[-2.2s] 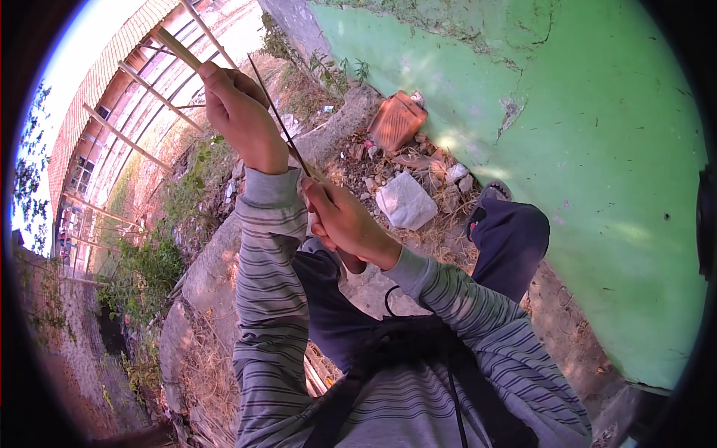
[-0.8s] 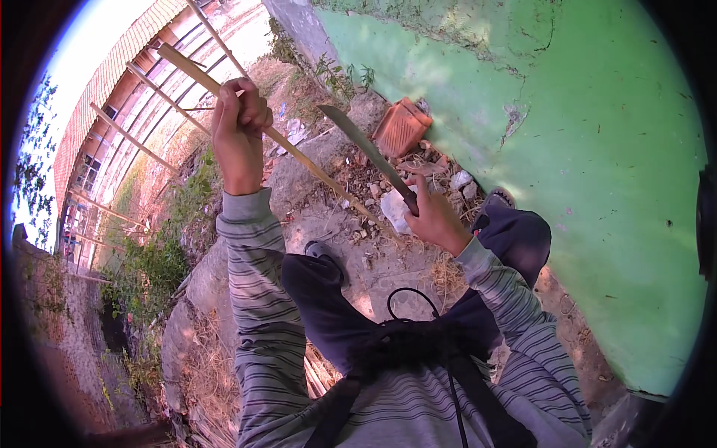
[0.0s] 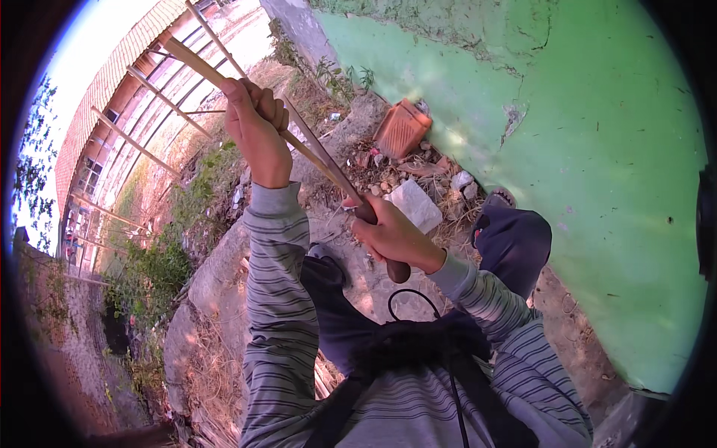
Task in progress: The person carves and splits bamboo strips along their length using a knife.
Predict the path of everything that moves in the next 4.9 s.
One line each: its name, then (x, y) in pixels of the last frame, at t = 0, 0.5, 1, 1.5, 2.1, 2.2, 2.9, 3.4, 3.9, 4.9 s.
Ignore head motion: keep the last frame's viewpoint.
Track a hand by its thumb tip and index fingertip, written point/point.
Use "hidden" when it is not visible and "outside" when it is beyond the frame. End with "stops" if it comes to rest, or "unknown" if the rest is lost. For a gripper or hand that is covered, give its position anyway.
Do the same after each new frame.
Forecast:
long bamboo strip: (298, 146) (298, 149) (295, 153) (298, 160) (285, 162) (284, 162) (281, 162) (286, 160) (287, 162) (278, 169)
knife with dark wooden handle: (338, 175) (352, 190) (370, 209) (386, 230) (369, 209) (371, 210) (364, 216) (367, 215) (372, 221) (393, 243)
left hand: (223, 84)/(255, 106) (222, 84)/(255, 105) (218, 88)/(252, 110) (214, 95)/(246, 121) (197, 110)/(233, 131) (198, 110)/(233, 131) (201, 108)/(233, 130) (205, 102)/(238, 125) (202, 105)/(236, 126) (190, 118)/(225, 137)
right hand: (354, 225)/(349, 207) (362, 233)/(358, 219) (380, 241)/(382, 231) (393, 258)/(397, 247) (384, 247)/(383, 239) (385, 249)/(384, 247) (377, 248)/(382, 252) (382, 245)/(389, 249) (384, 249)/(389, 253) (397, 264)/(401, 269)

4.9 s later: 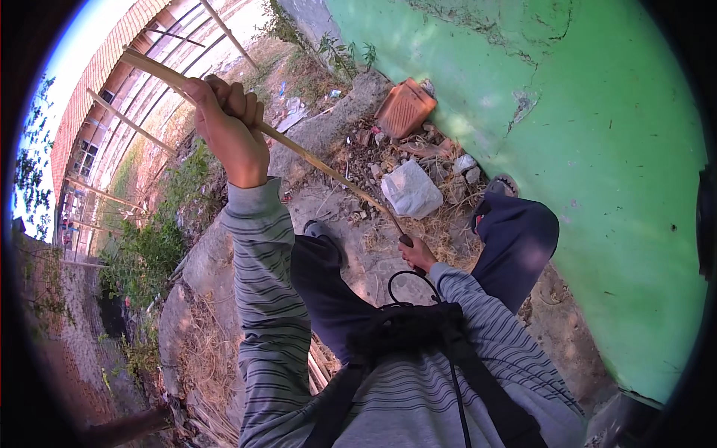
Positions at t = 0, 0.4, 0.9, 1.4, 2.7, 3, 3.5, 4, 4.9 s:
long bamboo strip: (282, 140) (285, 139) (276, 129) (300, 120) (296, 139) (299, 138) (322, 146) (308, 140) (288, 147)
knife with dark wooden handle: (395, 223) (412, 237) (384, 164) (342, 157) (338, 164) (356, 175) (383, 200) (395, 217) (414, 233)
left hand: (187, 82)/(225, 103) (187, 80)/(218, 99) (205, 75)/(230, 77) (235, 51)/(251, 57) (212, 68)/(238, 72) (216, 69)/(240, 71) (220, 65)/(243, 67) (223, 65)/(244, 67) (228, 101)/(235, 88)
right hand: (399, 245)/(403, 251) (411, 256)/(415, 263) (401, 190)/(397, 211) (370, 191)/(365, 222) (354, 193)/(364, 219) (372, 202)/(379, 223) (383, 207)/(387, 226) (395, 223)/(399, 236) (414, 252)/(422, 254)

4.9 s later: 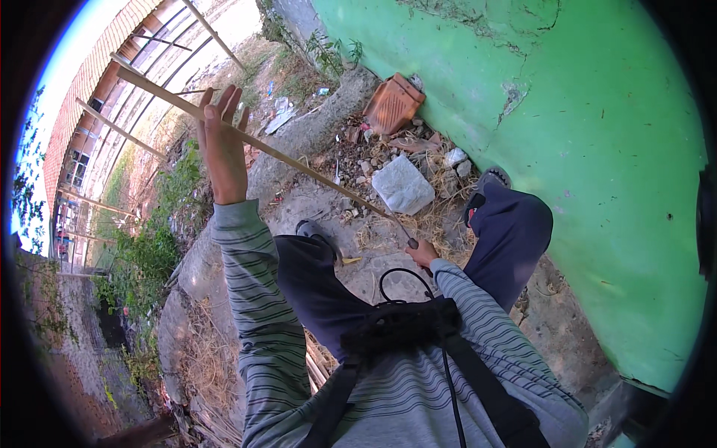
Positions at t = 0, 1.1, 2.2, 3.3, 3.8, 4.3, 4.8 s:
long bamboo strip: (271, 151) (281, 145) (279, 149) (257, 139) (288, 122) (296, 120) (289, 128)
knife with dark wooden handle: (404, 230) (334, 169) (316, 170) (324, 164) (315, 148) (329, 151) (327, 161)
left hand: (208, 108)/(216, 94) (219, 97)/(246, 111) (214, 102)/(243, 130) (154, 94)/(208, 48) (192, 26)/(227, 44) (189, 28)/(224, 39) (180, 35)/(218, 48)
right hand: (405, 249)/(413, 251) (364, 199)/(372, 228) (338, 205)/(354, 226) (338, 204)/(345, 224) (329, 201)/(336, 225) (339, 198)/(351, 224) (337, 200)/(352, 223)

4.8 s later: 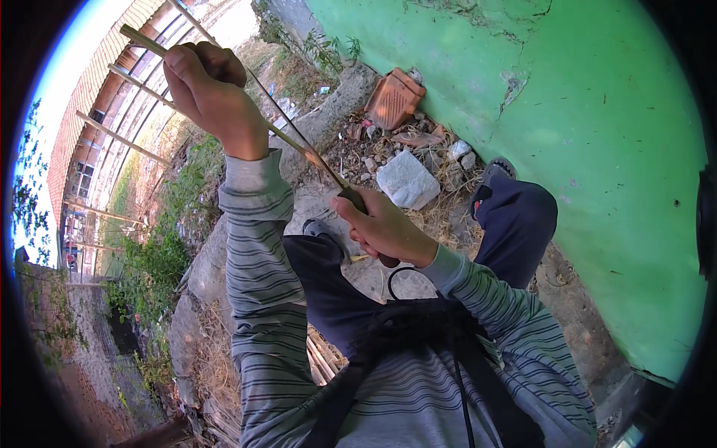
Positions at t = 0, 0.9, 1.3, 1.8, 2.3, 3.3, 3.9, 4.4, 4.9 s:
long bamboo strip: (278, 132) (279, 135) (274, 132) (268, 136) (284, 105) (239, 116) (239, 115) (244, 105) (238, 109)
knife with dark wooden handle: (322, 161) (331, 164) (334, 170) (333, 173) (344, 164) (335, 184) (334, 180) (344, 178) (351, 190)
left hand: (164, 53)/(202, 61) (166, 57)/(200, 63) (165, 57)/(199, 59) (162, 61)/(196, 65) (257, 103)/(288, 93) (245, 122)/(269, 136) (241, 115)/(268, 131) (247, 107)/(275, 128) (238, 113)/(266, 125)
right hand: (333, 199)/(350, 221) (335, 200)/(349, 218) (345, 201)/(355, 218) (346, 201)/(360, 216) (358, 196)/(368, 208) (345, 219)/(358, 235) (345, 208)/(360, 221) (354, 207)/(365, 222) (361, 220)/(372, 231)

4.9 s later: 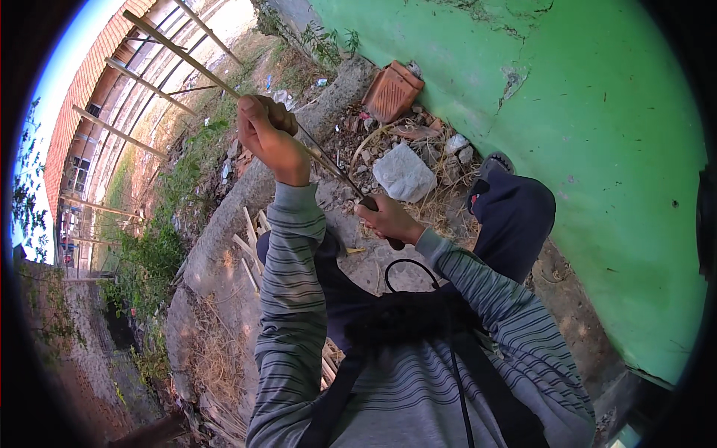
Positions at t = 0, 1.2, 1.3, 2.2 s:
long bamboo strip: (239, 97) (232, 117) (229, 115) (236, 107)
knife with dark wooden handle: (350, 181) (398, 225) (397, 223) (332, 165)
left hand: (239, 101)/(266, 114) (226, 118)/(259, 136) (223, 118)/(256, 139) (220, 113)/(259, 131)
right hand: (358, 212)/(369, 223) (394, 235)/(403, 241) (393, 235)/(402, 241) (353, 186)/(361, 219)

